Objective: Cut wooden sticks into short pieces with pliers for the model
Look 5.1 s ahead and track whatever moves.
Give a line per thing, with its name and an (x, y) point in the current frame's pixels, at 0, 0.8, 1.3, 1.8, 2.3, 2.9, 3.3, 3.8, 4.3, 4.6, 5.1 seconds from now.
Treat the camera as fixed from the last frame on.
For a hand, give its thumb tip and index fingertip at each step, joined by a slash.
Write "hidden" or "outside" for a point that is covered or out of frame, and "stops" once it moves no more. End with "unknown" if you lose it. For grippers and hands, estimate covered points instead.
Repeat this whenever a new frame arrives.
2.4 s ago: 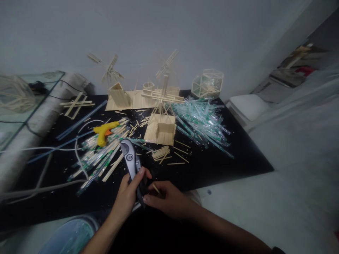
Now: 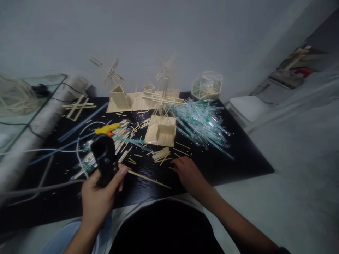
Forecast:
grey and black cutting pliers: (106, 162) (149, 147) (168, 142) (178, 145) (171, 145) (172, 149) (146, 154) (148, 165) (152, 167) stops
long wooden stick: (149, 179) (158, 165) (164, 163) hidden hidden hidden (164, 158) (166, 154) (160, 155) stops
left hand: (125, 167)/(122, 168) (148, 157)/(147, 152) (156, 150)/(159, 143) (165, 151)/(168, 146) (165, 152)/(167, 146) (165, 156)/(167, 149) (139, 160)/(142, 148) (134, 173)/(138, 161) (139, 175)/(144, 161) (137, 175)/(143, 165) (134, 173)/(140, 171)
right hand: (177, 169)/(171, 166) (171, 165)/(166, 164) (165, 163)/(166, 162) (165, 164)/(164, 164) (165, 164)/(164, 164) (165, 164)/(164, 165) (165, 165)/(164, 165) (165, 165)/(164, 165) (166, 163)/(168, 169) (166, 163)/(168, 168) (167, 163)/(171, 170)

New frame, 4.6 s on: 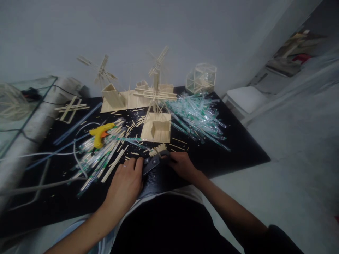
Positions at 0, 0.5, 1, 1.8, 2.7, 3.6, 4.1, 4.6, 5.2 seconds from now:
grey and black cutting pliers: (150, 164) (150, 163) (148, 164) (137, 174) (141, 175) (146, 179) (144, 181) (131, 177) (128, 150)
long wooden stick: (157, 152) (158, 152) (156, 152) (147, 158) (148, 156) (147, 160) (159, 171) (166, 169) (153, 175)
left hand: (135, 173)/(141, 163) (132, 171)/(138, 169) (132, 174)/(138, 166) (141, 174)/(136, 181) (145, 173)/(140, 178) (144, 181)/(141, 185) (147, 182)/(140, 185) (138, 177)/(126, 186) (142, 160)/(140, 166)
right hand: (163, 159)/(165, 164) (164, 159)/(168, 166) (163, 161)/(166, 166) (174, 154)/(173, 155) (160, 168)/(160, 177) (162, 179)/(164, 189) (157, 167)/(154, 175) (161, 156)/(162, 161) (156, 182)/(158, 186)

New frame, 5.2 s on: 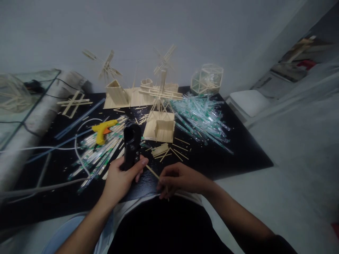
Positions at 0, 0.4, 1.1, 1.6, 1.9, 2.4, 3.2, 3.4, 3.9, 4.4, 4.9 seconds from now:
grey and black cutting pliers: (131, 148) (158, 146) (176, 151) (178, 153) (151, 147) (149, 159) (156, 161) (157, 160) (138, 157) (135, 170) (138, 172)
long wooden stick: (155, 174) (163, 159) (164, 157) (164, 156) (165, 156) (166, 152) (167, 152) (167, 152) (153, 164) stops
left hand: (145, 159)/(142, 165) (158, 153)/(156, 152) (164, 156)/(169, 151) (161, 158)/(169, 151) (151, 155)/(151, 151) (139, 168)/(140, 158) (140, 164)/(145, 163) (140, 164)/(144, 164) (133, 162)/(133, 155) (141, 169)/(135, 177) (145, 169)/(137, 179)
right hand: (159, 182)/(160, 186) (168, 158)/(164, 154) (167, 158)/(164, 158) (168, 158)/(166, 159) (166, 160)/(164, 158) (168, 159)/(169, 147) (169, 157)/(169, 147) (169, 158)/(169, 148) (171, 158)/(171, 156) (173, 158)/(171, 158) (174, 152)/(171, 151)

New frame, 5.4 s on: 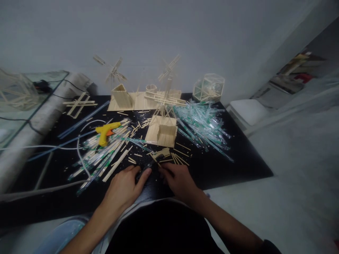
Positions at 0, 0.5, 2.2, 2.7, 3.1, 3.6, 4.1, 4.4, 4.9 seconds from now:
grey and black cutting pliers: (141, 173) (138, 174) (105, 163) (97, 159) (89, 155) (75, 148) (78, 159) (80, 165) (87, 168)
long wooden stick: (158, 164) (154, 163) (166, 165) stops
empty clear and green wrapper: (137, 143) (137, 143) (137, 143) (137, 143) (137, 143) (137, 143) (137, 129) (135, 131) (134, 131)
pair of wooden chopsticks: hidden hidden hidden hidden hidden (89, 167) (95, 173) (98, 177) (108, 171)
clear and green chopstick sleeve: hidden hidden hidden hidden hidden (93, 162) (99, 167) (102, 170) (111, 166)
left hand: (149, 169)/(143, 178) (145, 169)/(136, 183) (111, 164)/(104, 164) unknown
right hand: (161, 169)/(159, 177) (157, 169)/(158, 179) (178, 163)/(180, 169) (178, 164)/(183, 176) (177, 164)/(182, 176) (173, 166)/(177, 174) (145, 143)/(143, 139) (147, 138)/(144, 136) (146, 140)/(143, 138)

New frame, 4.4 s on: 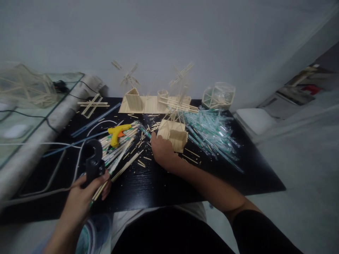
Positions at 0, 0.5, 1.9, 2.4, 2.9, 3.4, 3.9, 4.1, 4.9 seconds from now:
grey and black cutting pliers: (94, 164) (101, 168) (123, 174) (146, 188) (133, 179) stops
empty clear and green wrapper: (148, 134) (147, 134) (214, 142) hidden hidden hidden hidden hidden hidden
pair of wooden chopsticks: (110, 177) (119, 173) (143, 174) (169, 186) (152, 181) (152, 182) (152, 181) stops
clear and green chopstick sleeve: (113, 171) (123, 167) (145, 169) (168, 187) (155, 178) (154, 179) (155, 178) stops
bunch of short wooden pieces: (191, 164) (191, 164) (191, 164) (191, 164) (187, 165) (188, 163) (184, 164) (182, 168) (180, 165)
left hand: (110, 172)/(105, 186) (118, 175)/(112, 188) (137, 182)/(135, 185) (153, 201)/(150, 203) (143, 188)/(141, 191) (144, 188)/(141, 193) (143, 189)/(141, 192) (143, 188)/(141, 192) (143, 187)/(141, 189)
right hand: (157, 142)/(154, 139) (156, 143)/(153, 141) (224, 142)/(223, 144) (183, 170)/(178, 170) (182, 167)/(182, 162) (184, 163)/(188, 159) (179, 167)/(182, 159) (177, 173)/(177, 165) (185, 163)/(182, 161)

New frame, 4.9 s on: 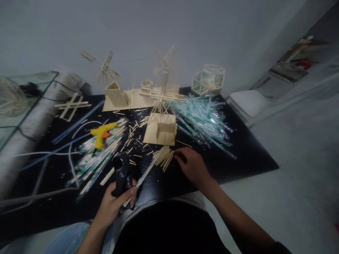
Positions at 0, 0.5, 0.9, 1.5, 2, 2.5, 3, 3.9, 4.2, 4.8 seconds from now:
grey and black cutting pliers: (123, 177) (123, 177) (123, 177) (122, 177) (126, 179) (139, 191) (138, 191) (148, 188) (156, 188) (141, 183)
pair of wooden chopsticks: (143, 177) (142, 177) (143, 177) (143, 177) (147, 179) (168, 176) (181, 168) (175, 179) (207, 155) (210, 123)
clear and green chopstick sleeve: (146, 174) (145, 174) (146, 173) (145, 174) (149, 177) (160, 186) (163, 185) (173, 155) (195, 160) (200, 128)
short wooden piece: (184, 144) (183, 142) (183, 156) (173, 161) stops
left hand: (134, 186)/(134, 188) (135, 186)/(134, 188) (134, 186)/(134, 188) (135, 187)/(134, 188) (139, 190)/(137, 192) (149, 197)/(143, 206) (147, 197)/(143, 206) (158, 189)/(156, 191) (164, 191)/(163, 199) (152, 185)/(152, 194)
right hand: (177, 156)/(174, 154) (193, 143)/(185, 142) (187, 159)/(184, 160) (174, 164)/(175, 173) (161, 170)/(158, 166) (171, 169)/(168, 174) (199, 148)/(191, 152) (159, 180)/(157, 187) (192, 139)/(191, 154) (206, 120)/(199, 123)

